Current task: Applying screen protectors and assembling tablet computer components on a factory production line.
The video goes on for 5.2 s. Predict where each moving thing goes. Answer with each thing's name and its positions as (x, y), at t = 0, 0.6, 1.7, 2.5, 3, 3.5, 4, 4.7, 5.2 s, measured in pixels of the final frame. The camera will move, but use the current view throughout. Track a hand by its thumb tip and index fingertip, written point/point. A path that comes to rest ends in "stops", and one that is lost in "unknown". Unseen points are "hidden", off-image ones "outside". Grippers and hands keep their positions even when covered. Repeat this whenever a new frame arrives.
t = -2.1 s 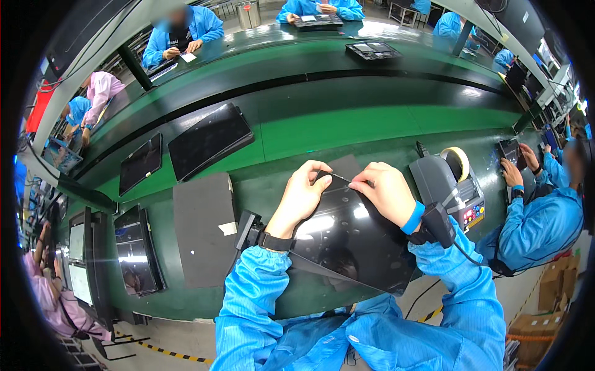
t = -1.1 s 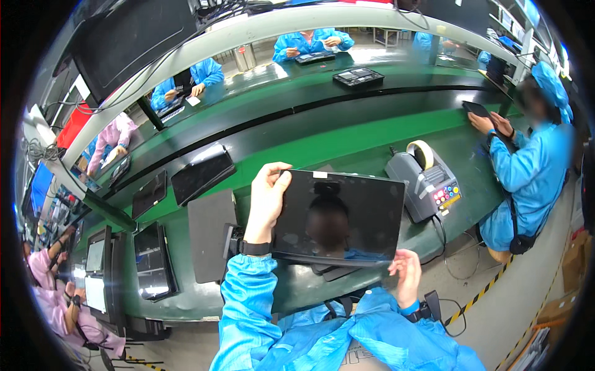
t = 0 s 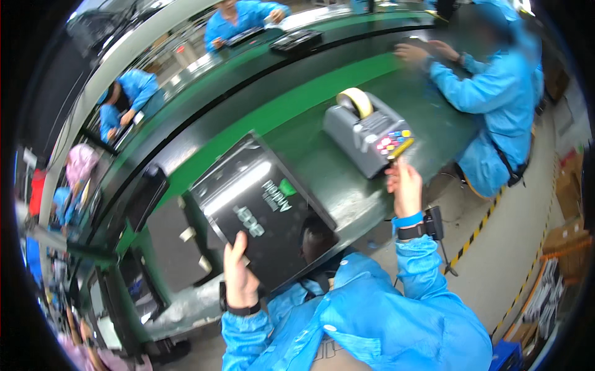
black tablet with screen film: (263, 211) (252, 215) (229, 220) (202, 172) (156, 156) (168, 157) (159, 166) stops
black tablet with screen film: (146, 197) (146, 197) (146, 197) (146, 197) (146, 197) (146, 197) (146, 197) (99, 202) (105, 191)
small piece of tape: hidden hidden hidden (197, 211) (152, 169) (159, 172) (166, 175) stops
small piece of tape: (395, 162) (328, 220) hidden (283, 193) (216, 142) (194, 139) (179, 138) stops
left hand: (242, 234)/(248, 221) (244, 234)/(249, 221) (225, 226)/(240, 215) (213, 221)/(214, 207) (161, 170)/(167, 161) (198, 157)/(203, 155) (123, 229)/(126, 234) (122, 231)/(111, 217) (117, 221)/(112, 210)
right hand: (401, 159)/(393, 165) (326, 222)/(333, 225) (310, 215)/(309, 230) (300, 176)/(282, 190) (348, 168)/(340, 173) (363, 169)/(356, 172) (365, 172)/(359, 176) stops

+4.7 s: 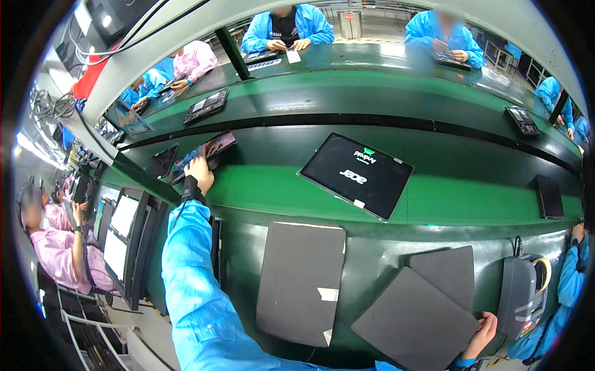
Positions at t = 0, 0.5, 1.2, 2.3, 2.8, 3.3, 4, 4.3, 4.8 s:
black tablet with screen film: (357, 174) (357, 174) (357, 174) (299, 167) (288, 163) (297, 157) (277, 190) (402, 310) (429, 356)
black tablet with screen film: (206, 153) (224, 143) (426, 345) (441, 324) stops
dark gray foam sheet: hidden hidden (404, 346) (404, 368) stops
small piece of tape: (359, 203) (359, 203) hidden (290, 191) (274, 186) (284, 216) (313, 299) (335, 354) outside
small piece of tape: (397, 160) (397, 160) hidden (332, 154) (321, 151) (347, 192) (403, 287) (426, 333) (431, 370)
small piece of tape: hidden hidden hidden hidden hidden hidden (514, 323) (527, 332) (501, 346)
left hand: (206, 172)/(202, 148) (208, 162)/(210, 145) (374, 366)/(403, 362) (269, 175)/(268, 185) (263, 161)/(260, 170) (267, 163)/(265, 156) (235, 190)/(254, 187) (371, 334)/(384, 311) outside/(418, 356)
right hand: (492, 315)/(485, 315) (494, 314)/(485, 315) (513, 331)/(494, 325) (498, 319)/(494, 313) (505, 321)/(500, 318) (505, 329)/(500, 327) (521, 328)/(513, 327) (530, 337)/(525, 338) (503, 340)/(498, 338)

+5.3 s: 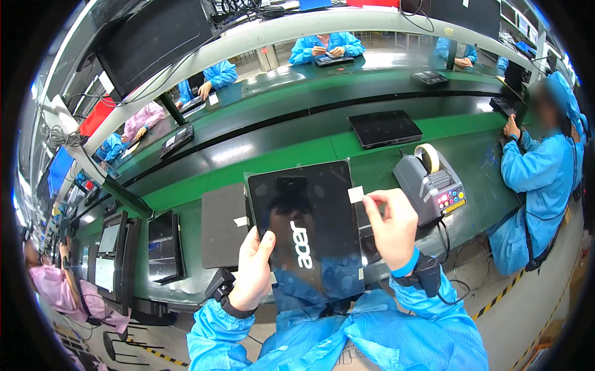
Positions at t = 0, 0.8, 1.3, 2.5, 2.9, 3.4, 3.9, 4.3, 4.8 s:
black tablet with screen film: (306, 230) (284, 221) (214, 160) (199, 176) stops
black tablet with screen film: (368, 241) (368, 241) (368, 241) (344, 212) (372, 184) (383, 172) (360, 193) (352, 203) (332, 222)
dark gray foam sheet: (275, 232) (275, 232) (275, 232) (275, 232) (309, 235) (326, 225) (336, 234) hidden hidden
dark gray foam sheet: (313, 262) (313, 262) (313, 262) (307, 238) (311, 232) (324, 220) (333, 234) (332, 192) (332, 192)
small piece of tape: (272, 277) (260, 270) hidden (206, 185) (206, 185) hidden hidden hidden hidden
small piece of tape: (355, 194) (337, 180) hidden hidden hidden hidden hidden hidden hidden
left hand: (273, 233)/(276, 218) (256, 218)/(265, 208) (195, 176)/(192, 176) (318, 262)/(320, 274) (299, 255)/(301, 255) (297, 215)/(298, 217) (320, 222)/(321, 226) (287, 210)/(293, 202) (284, 232)/(290, 221)
right hand: (369, 199)/(376, 198) (375, 189)/(356, 202) (427, 228)/(413, 237) (402, 217)/(393, 223) (422, 208)/(412, 210) (434, 199)/(423, 197) (413, 212)/(404, 217) (420, 222)/(413, 219) (408, 215)/(389, 215)

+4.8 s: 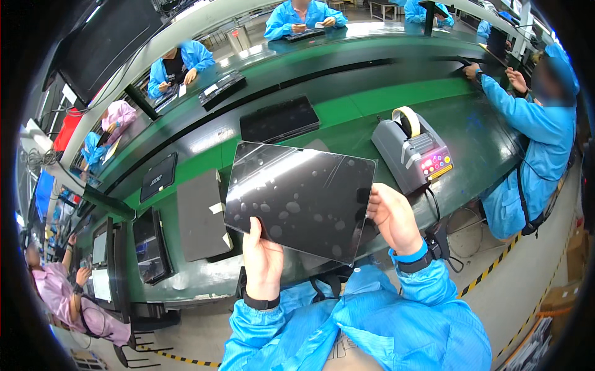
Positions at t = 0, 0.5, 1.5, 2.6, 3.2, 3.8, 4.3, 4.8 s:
black tablet with screen film: (300, 200) (298, 201) (338, 231) (316, 243) (320, 244) (318, 240) (325, 243) (309, 224)
small piece of tape: (434, 181) (434, 181) hidden (432, 180) (358, 202) (354, 197) (339, 184) (323, 171)
left hand: (252, 217)/(257, 204) (253, 224)/(255, 207) (299, 213)/(302, 201) (284, 230)/(278, 214) (285, 231)/(279, 213) (284, 233)/(277, 216) (291, 234)/(283, 216) (262, 217)/(259, 201)
right hand: (384, 186)/(362, 187) (359, 213)/(350, 206) (381, 179)/(366, 181) (431, 186)/(426, 189) (362, 199)/(374, 203) (355, 205)/(356, 198) (356, 197)/(353, 201) (375, 235)/(358, 224)

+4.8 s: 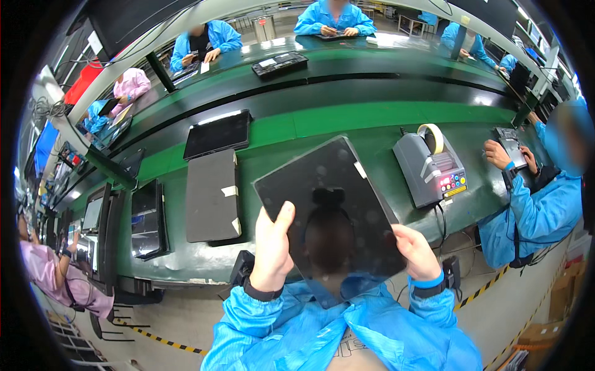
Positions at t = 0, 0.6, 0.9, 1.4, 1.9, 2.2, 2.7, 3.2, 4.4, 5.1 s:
black tablet with screen film: (330, 220) (356, 231) (351, 248) (339, 227) (339, 257) (362, 253) (351, 257) (344, 259) (201, 137) (220, 100)
small piece of tape: (360, 170) (287, 223) (292, 242) (305, 283) (323, 313) (343, 307) (331, 309) (326, 312) (254, 198) (239, 109)
small piece of tape: hidden hidden hidden hidden hidden (451, 196) (450, 199) (369, 227) (205, 95) (224, 90)
left hand: (293, 205)/(290, 189) (238, 231)/(237, 205) (335, 238)/(333, 212) (290, 229)/(287, 209) (330, 210)/(337, 182) (334, 207)/(338, 190) (343, 209)/(348, 193) (345, 210)/(352, 195) (240, 116)/(241, 102) (235, 100)/(232, 98)
right hand: (400, 239)/(382, 227) (410, 221)/(397, 205) (397, 206)/(387, 209) (372, 247)/(372, 237) (360, 260)/(357, 249) (436, 223)/(427, 223) (444, 205)/(442, 206) (370, 222)/(383, 218) (442, 205)/(431, 212) (432, 227)/(426, 229)

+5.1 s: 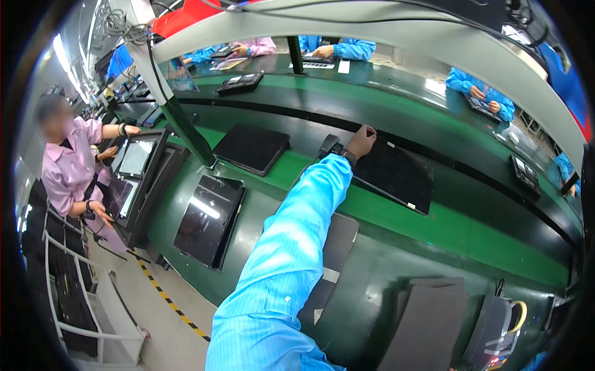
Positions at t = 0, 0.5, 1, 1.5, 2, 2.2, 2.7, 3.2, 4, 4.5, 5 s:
black tablet with screen film: (392, 172) (353, 183) stops
black tablet with screen film: (251, 148) (251, 148) (255, 136) (251, 131) (386, 205) (437, 327) outside (443, 337) (448, 349) stops
small piece of tape: hidden hidden hidden hidden hidden hidden hidden hidden (481, 365) (487, 368) (485, 315)
left hand: (376, 136)/(372, 131) (248, 144)/(246, 149) (248, 142)/(245, 149) (254, 132)/(257, 131) (327, 194)/(334, 186) (380, 276)/(393, 250) outside/(426, 370) (449, 248)/(446, 241) (473, 280)/(466, 274) (475, 280)/(468, 274) (480, 290)/(470, 276)
right hand: (458, 370)/(453, 368) (457, 370)/(453, 369) (455, 368)/(451, 367) (453, 369)/(447, 370) (452, 364)/(445, 366) outside outside/(461, 370) (466, 366)/(465, 354) outside/(480, 369) outside (490, 314)/(486, 318)

